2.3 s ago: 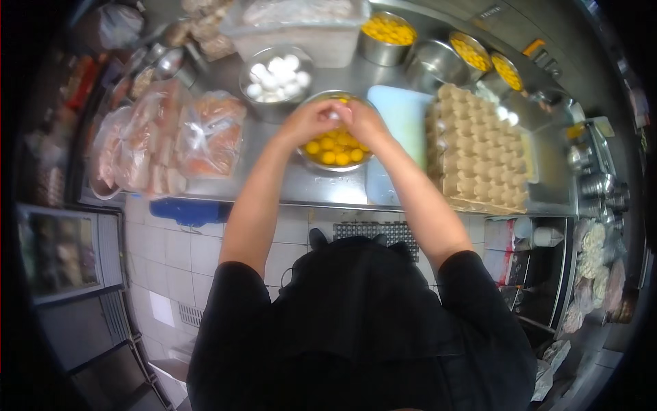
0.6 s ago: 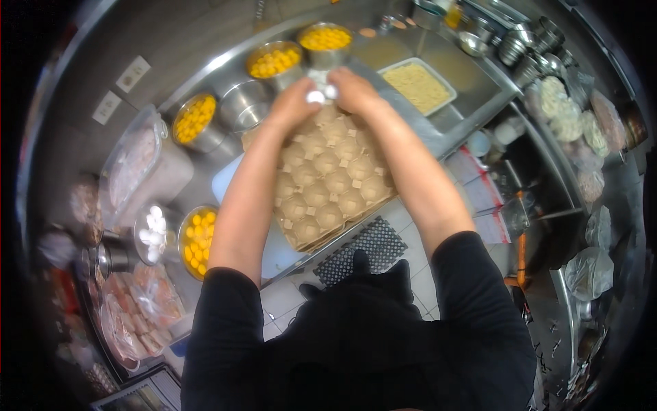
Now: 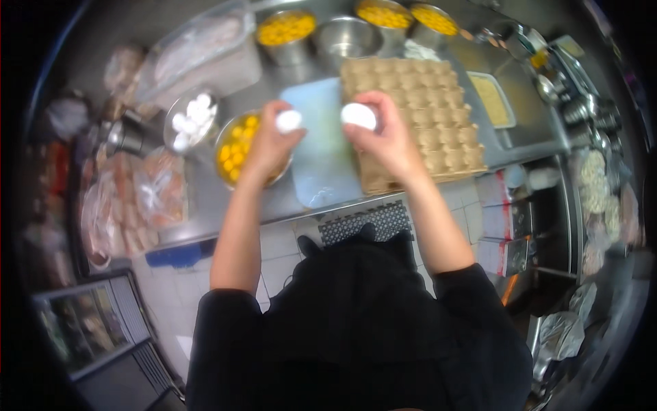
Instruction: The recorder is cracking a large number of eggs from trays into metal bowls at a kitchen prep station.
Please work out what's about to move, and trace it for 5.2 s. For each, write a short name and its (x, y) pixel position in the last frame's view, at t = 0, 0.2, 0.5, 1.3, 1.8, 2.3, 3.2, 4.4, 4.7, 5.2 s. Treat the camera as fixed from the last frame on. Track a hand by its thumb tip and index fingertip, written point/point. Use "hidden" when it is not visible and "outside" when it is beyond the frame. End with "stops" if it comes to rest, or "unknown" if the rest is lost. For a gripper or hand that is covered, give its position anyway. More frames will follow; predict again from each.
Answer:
shallow steel mixing bowl: (249, 150) (249, 150) (249, 150) (249, 150) (249, 150) (249, 150) (249, 150) (264, 88) (306, 44) (369, 11)
white egg: (288, 121) (293, 183) (306, 191) (238, 156) (185, 114) hidden hidden hidden hidden hidden
white egg: (358, 116) (312, 162) (321, 166) (258, 148) (255, 136) (248, 136) hidden hidden hidden hidden
left hand: (302, 130)/(287, 110) (309, 191)/(295, 175) (319, 197)/(306, 182) (245, 141)/(256, 155) (202, 107)/(184, 102) (260, 141)/(261, 123) (185, 150)/(185, 152) (219, 103)/(227, 106) (255, 55)/(267, 58) (293, 87)/(293, 93)
right hand: (348, 129)/(356, 105) (311, 171)/(315, 143) (319, 170)/(325, 150) (262, 151)/(253, 136) (257, 115)/(257, 124) (250, 118)/(262, 129) (295, 123)/(307, 122) (321, 77)/(326, 82) (369, 39)/(369, 44) (411, 11)/(412, 16)

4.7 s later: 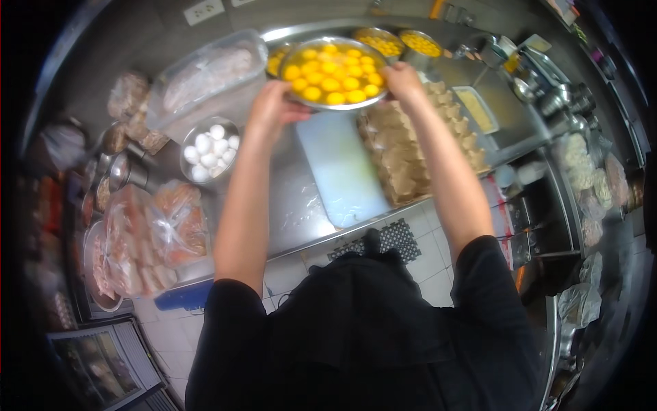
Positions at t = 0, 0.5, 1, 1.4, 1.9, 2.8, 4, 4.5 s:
shallow steel mixing bowl: (334, 74) (377, 41) (380, 50) (382, 51) (380, 51) (377, 50) (381, 44) (381, 43)
left hand: (288, 82)/(296, 86) (312, 115)/(310, 121) (336, 164)/(326, 158) stops
right hand: (384, 68)/(382, 73) (409, 41)/(409, 44) (407, 49)/(408, 54) (410, 48)/(412, 54) (410, 45)/(412, 50) (403, 43)/(406, 42) (403, 38)/(408, 38) (402, 37)/(407, 36)

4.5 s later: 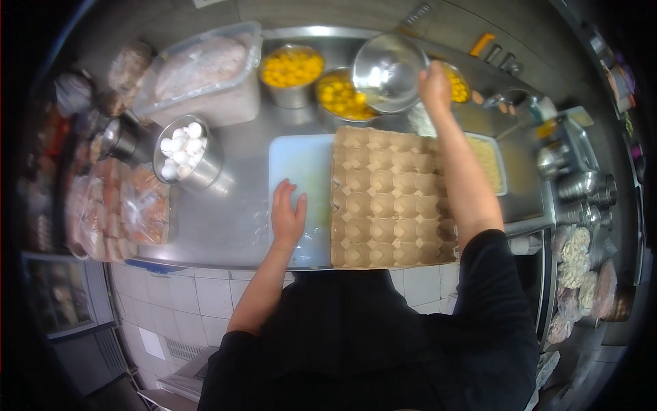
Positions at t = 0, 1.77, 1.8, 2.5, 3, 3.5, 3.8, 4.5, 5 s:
shallow steel mixing bowl: (390, 73) (378, 69) (376, 72) (310, 51) (191, 88) (155, 116) (222, 114) (238, 184) (236, 181)
left hand: (302, 197)/(294, 187) (206, 220)/(204, 218) (205, 222)/(202, 219) (204, 224)/(202, 221) (198, 217)/(201, 215) (189, 219)/(193, 217) (186, 217)/(190, 215) (214, 196)/(217, 193) (301, 199)/(301, 188)
right hand: (422, 71)/(429, 71) (416, 71)/(423, 71) (416, 71)/(423, 72) (356, 38)/(364, 39) (222, 65)/(230, 59) (176, 94)/(179, 92) (269, 110)/(278, 115) (278, 187)/(277, 197) (452, 203)/(467, 198)

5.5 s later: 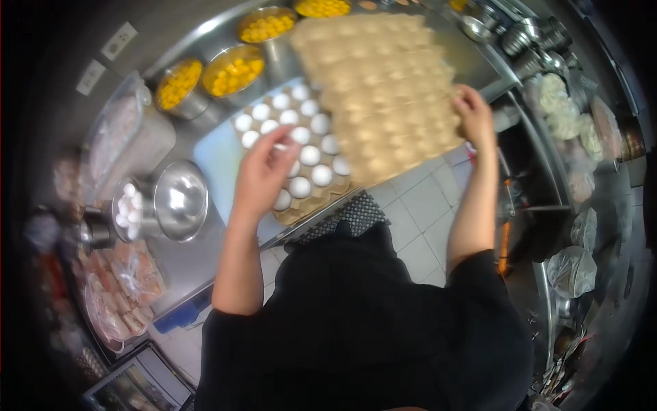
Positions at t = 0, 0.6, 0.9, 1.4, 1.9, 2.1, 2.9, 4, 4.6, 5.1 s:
empty cardboard egg tray: (380, 95) (418, 116) (424, 113) stops
white egg: hidden (369, 154) (370, 150) (219, 201) (240, 223) (246, 217) (180, 205) hidden hidden hidden
white egg: hidden (384, 143) (383, 146) (366, 157) (250, 206) (249, 204) (185, 190) (181, 187) (130, 193) hidden
left hand: (295, 149)/(290, 132) (368, 168)/(372, 147) (370, 160)/(369, 138) (230, 209)/(221, 193) (249, 227)/(234, 216) (254, 223)/(241, 212) (176, 196)/(187, 198) (186, 196)/(182, 179) (137, 196)/(117, 189) (288, 146)/(283, 124)
right hand: (455, 99)/(458, 88) (461, 99)/(463, 85) (393, 153)/(376, 137) (370, 169)/(364, 145) (252, 214)/(246, 194) (252, 211)/(246, 192) (186, 198)/(175, 185) (171, 177)/(184, 186) (149, 204)/(159, 173) (360, 115)/(370, 101)

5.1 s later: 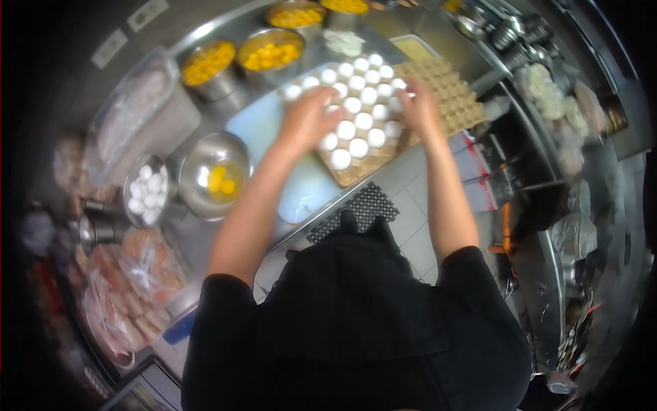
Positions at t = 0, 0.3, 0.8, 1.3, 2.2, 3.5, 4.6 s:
white egg: (381, 112) (384, 92) (329, 98) (276, 199) (220, 181) hidden hidden
white egg: (407, 99) (405, 99) (415, 95) (289, 172) (227, 163) (213, 165) (148, 166)
left hand: (344, 112)/(337, 93) (384, 119)/(383, 110) (325, 104)/(329, 86) (288, 202)/(270, 193) (214, 171)/(225, 175) (224, 171)/(216, 153) (158, 161)/(139, 153)
right hand: (400, 90)/(405, 79) (406, 100)/(411, 91) (422, 99)/(416, 88) (287, 183)/(285, 157) (227, 169)/(212, 159) (205, 148)/(214, 165) (205, 200)/(205, 188)

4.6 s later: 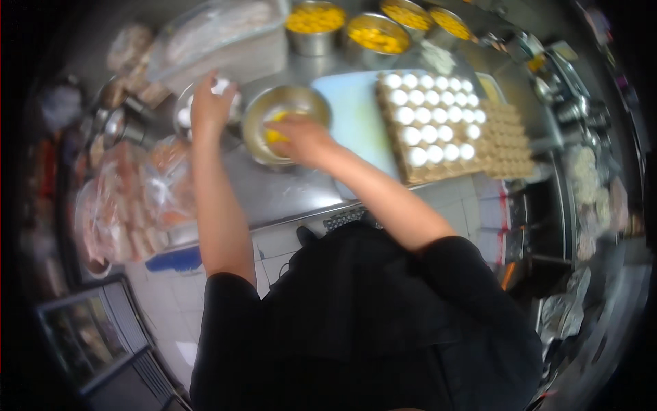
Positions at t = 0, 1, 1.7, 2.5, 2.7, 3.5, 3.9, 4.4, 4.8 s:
white egg: (445, 134) (446, 122) (344, 170) (286, 130) (280, 125) hidden hidden hidden hidden
white egg: (473, 132) (480, 126) (365, 157) (302, 122) (298, 118) (287, 113) (281, 106) (204, 99) hidden
left hand: (232, 86)/(214, 70) (439, 131)/(447, 115) (351, 176)/(339, 159) (284, 117)/(291, 131) (283, 118)/(289, 127) (293, 124)/(290, 104) (277, 120)/(280, 99) (207, 105)/(188, 85) (392, 110)/(391, 88)
right hand: (272, 140)/(275, 129) (485, 126)/(482, 118) (362, 165)/(368, 143) (298, 130)/(292, 112) (298, 125)/(285, 108) (288, 93)/(285, 112) (274, 108)/(291, 99) (251, 107)/(266, 78) (445, 113)/(449, 102)

